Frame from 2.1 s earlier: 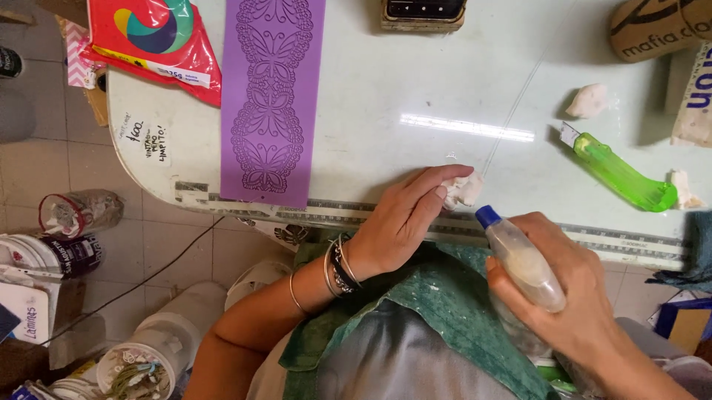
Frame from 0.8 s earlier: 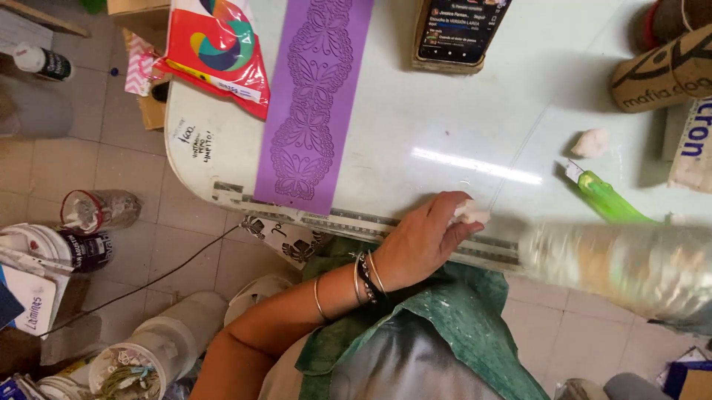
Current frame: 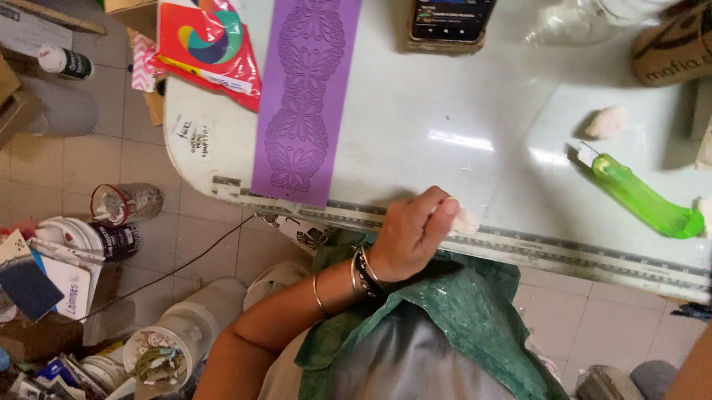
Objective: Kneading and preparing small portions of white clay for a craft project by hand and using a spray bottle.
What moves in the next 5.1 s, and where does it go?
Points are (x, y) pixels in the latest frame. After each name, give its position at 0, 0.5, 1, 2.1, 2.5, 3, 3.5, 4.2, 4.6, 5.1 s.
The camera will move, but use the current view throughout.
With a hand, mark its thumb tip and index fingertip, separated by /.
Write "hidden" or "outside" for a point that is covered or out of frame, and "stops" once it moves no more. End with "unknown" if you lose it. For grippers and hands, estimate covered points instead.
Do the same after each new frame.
large white clay lump: (463, 220) (477, 211) (491, 211) (500, 219) (484, 211) (481, 219) (527, 221) (491, 214) (486, 215) (505, 208)
left hand: (451, 206)/(452, 215) (473, 215)/(476, 176) (481, 219)/(484, 210) (444, 194)/(454, 199) (478, 237)/(479, 203) (476, 232)/(467, 224) (452, 206)/(464, 202) (486, 238)/(475, 210) (468, 236)/(464, 219) (441, 193)/(460, 197)

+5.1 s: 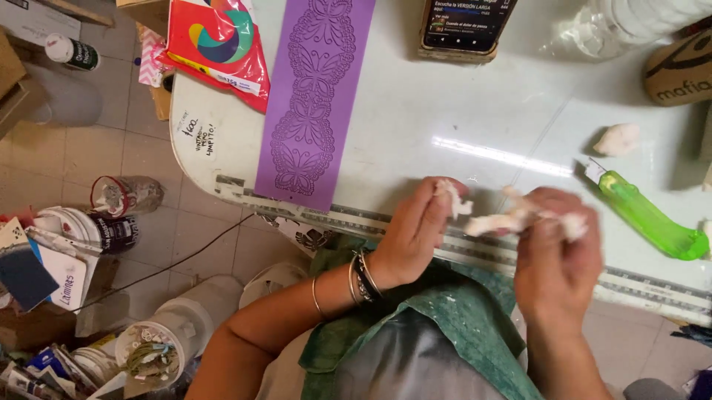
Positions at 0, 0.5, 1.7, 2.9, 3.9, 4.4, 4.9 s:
large white clay lump: (512, 218) (481, 228) (469, 215) (490, 236) (486, 222) (514, 223) (513, 266)
left hand: (447, 199)/(466, 204) (455, 218)/(479, 204) (462, 214)/(464, 199) (462, 225)/(471, 212) (469, 229)/(476, 224) (481, 207)/(503, 211) (474, 166)/(526, 187)
right hand: (538, 219)/(533, 208) (485, 231)/(487, 201) (495, 215)/(476, 211) (495, 234)/(505, 215) (511, 210)/(509, 205) (506, 230)/(518, 203) (546, 256)/(518, 249)

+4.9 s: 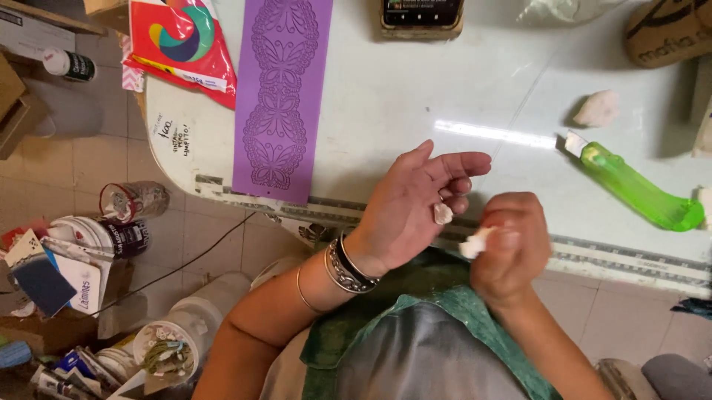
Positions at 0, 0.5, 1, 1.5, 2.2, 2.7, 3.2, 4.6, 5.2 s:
large white clay lump: (476, 243) (502, 220) (528, 196) hidden hidden (433, 199) hidden (464, 192) (457, 199)
left hand: (429, 145)/(485, 162) (392, 155)/(470, 135) (476, 281)/(483, 205) (415, 216)/(411, 186) (371, 197)/(371, 182) (364, 205)/(368, 193) (357, 195)/(357, 175) (445, 199)/(451, 175) (442, 200)/(443, 185)
right hand: (505, 231)/(482, 226) (444, 226)/(437, 229) (586, 207)/(529, 192) (483, 165)/(472, 164) (446, 142)/(445, 168) (441, 156)/(446, 165) (373, 158)/(389, 98) (467, 210)/(481, 169) (461, 203)/(462, 190)

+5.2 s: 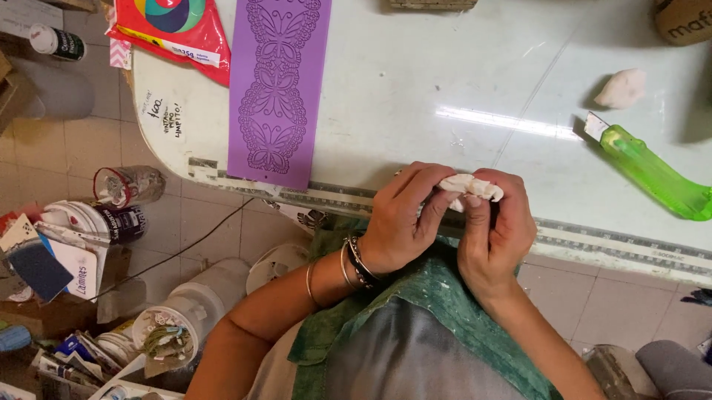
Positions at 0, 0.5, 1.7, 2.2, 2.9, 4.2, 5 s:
large white clay lump: (469, 188) (472, 179) (470, 198) (457, 178) (458, 182) (465, 181) (474, 188)
left hand: (453, 189)/(456, 172) (462, 197)/(458, 173) (456, 210)/(453, 204) (430, 175)/(430, 185) (450, 193)/(448, 174) (455, 184)/(460, 161) (464, 200)/(466, 198)
right hand: (474, 192)/(475, 178) (486, 179)/(475, 177) (488, 187)/(470, 188) (545, 175)/(531, 167) (468, 185)/(470, 172) (494, 213)/(512, 158) (477, 200)/(485, 158)

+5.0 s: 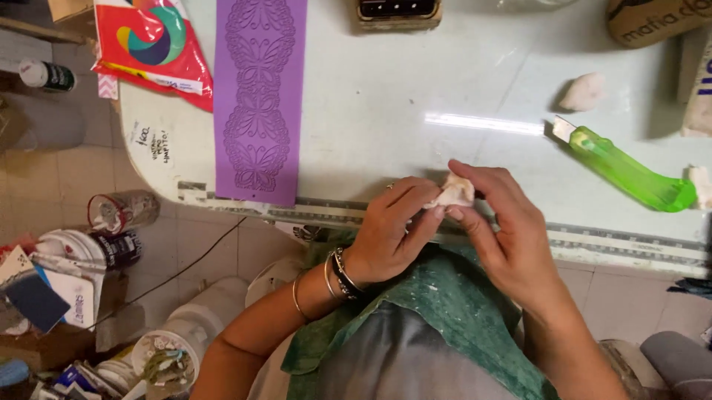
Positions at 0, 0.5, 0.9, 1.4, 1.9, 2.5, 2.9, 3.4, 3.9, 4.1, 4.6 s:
large white clay lump: (454, 193) (461, 204) (445, 209) (424, 227) (446, 245) (435, 186) (450, 175) stops
small cream-white clay scrap: (701, 187) (701, 187) (701, 187) (701, 187) (701, 187) outside (555, 233) (469, 195) (449, 205) (451, 213) (461, 214)
left hand: (442, 206)/(445, 204) (442, 213)/(448, 206) (429, 213)/(440, 200) (442, 227)/(448, 213) (472, 244)/(473, 235) (470, 186)/(459, 145) (570, 236)/(582, 200) (458, 200)/(464, 187) (433, 207)/(447, 201) (437, 217)/(446, 212) (462, 223)/(463, 205)
right hand: (455, 205)/(458, 164) (465, 204)/(451, 198) (456, 209)/(483, 154) (476, 219)/(466, 219) (541, 215)/(517, 221) outside (585, 249)/(588, 224) (473, 213)/(494, 180) (469, 194)/(460, 181) (491, 203)/(481, 181) (473, 212)/(476, 198)

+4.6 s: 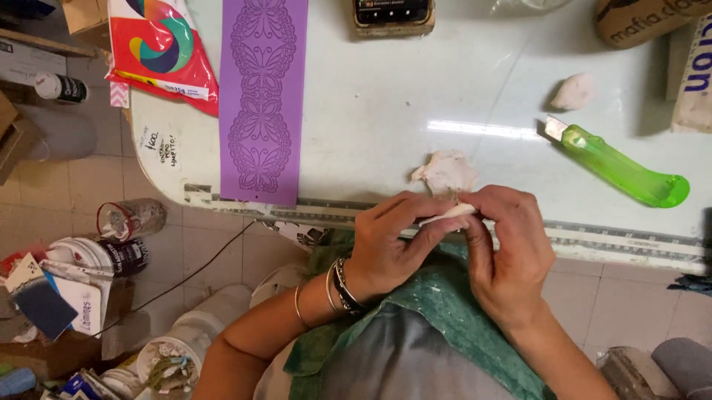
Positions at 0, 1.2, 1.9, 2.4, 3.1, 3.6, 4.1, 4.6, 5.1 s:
small cream-white clay scrap: (454, 212) (478, 226) (476, 237) (476, 255) (501, 294) (328, 124) hidden hidden hidden
rounded pinkish-white clay piece: (573, 91) (573, 91) (573, 91) (573, 91) (573, 91) (573, 91) (573, 91) (573, 91) (493, 174)
left hand: (454, 220)/(454, 202) (469, 237)/(477, 225) (462, 243)/(479, 234) (474, 254)/(482, 247) (464, 285)/(481, 283) (329, 129)/(322, 124) (268, 267)/(268, 259) (317, 267)/(295, 263) (469, 206)/(463, 147)
right hand: (465, 209)/(467, 196) (479, 236)/(481, 218) (478, 243)/(475, 232) (494, 258)/(480, 238) (523, 299)/(512, 284) (627, 242)/(641, 242) (501, 228)/(542, 208) (596, 121)/(635, 86) (512, 180)/(514, 143)

